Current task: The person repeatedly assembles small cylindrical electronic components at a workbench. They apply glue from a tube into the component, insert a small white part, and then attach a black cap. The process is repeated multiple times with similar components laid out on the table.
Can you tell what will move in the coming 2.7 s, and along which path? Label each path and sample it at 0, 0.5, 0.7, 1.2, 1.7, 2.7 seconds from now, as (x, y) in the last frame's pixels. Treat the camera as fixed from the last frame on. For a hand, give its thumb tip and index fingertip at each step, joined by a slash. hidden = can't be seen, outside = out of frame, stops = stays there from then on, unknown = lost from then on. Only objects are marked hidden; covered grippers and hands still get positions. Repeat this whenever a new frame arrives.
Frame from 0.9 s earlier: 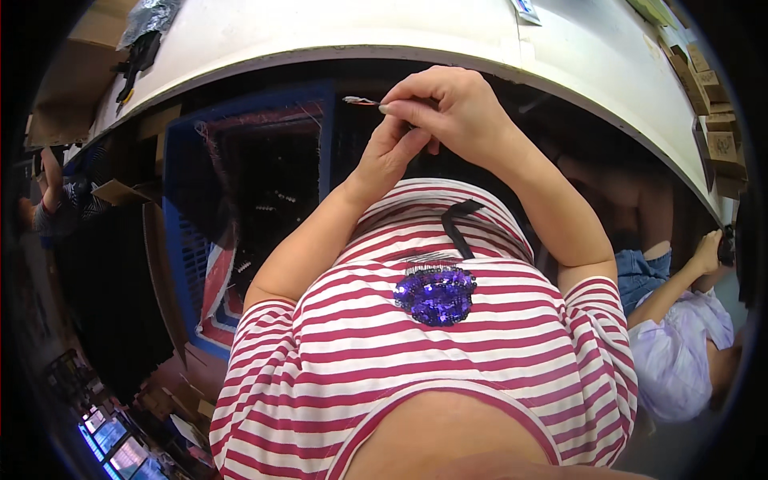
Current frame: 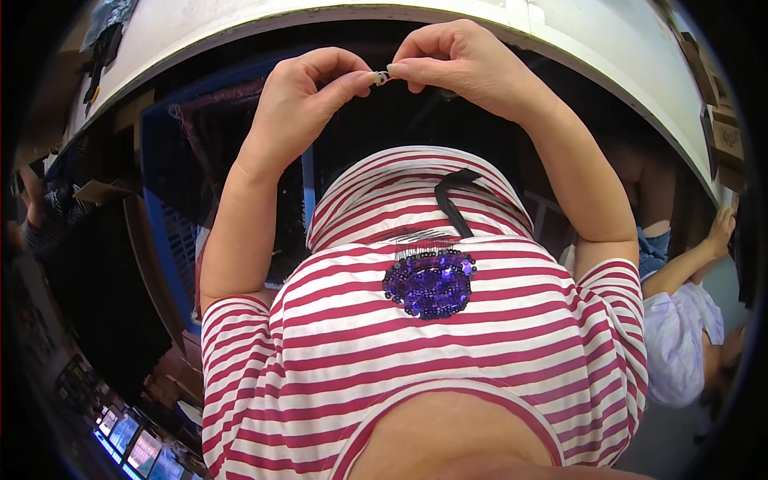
black cylindrical component with wired white part: (382, 77) (392, 76) (381, 55) (395, 66) (393, 62) (341, 57)
left hand: (368, 80)/(368, 77) (370, 72)/(381, 71) (365, 57)/(379, 57) (386, 71)/(390, 68) (378, 66)/(387, 68) (373, 57)/(370, 60)
right hand: (394, 72)/(398, 77) (400, 72)/(394, 84) (406, 69)/(399, 54) (419, 78)/(414, 63) (418, 82)/(409, 66) outside

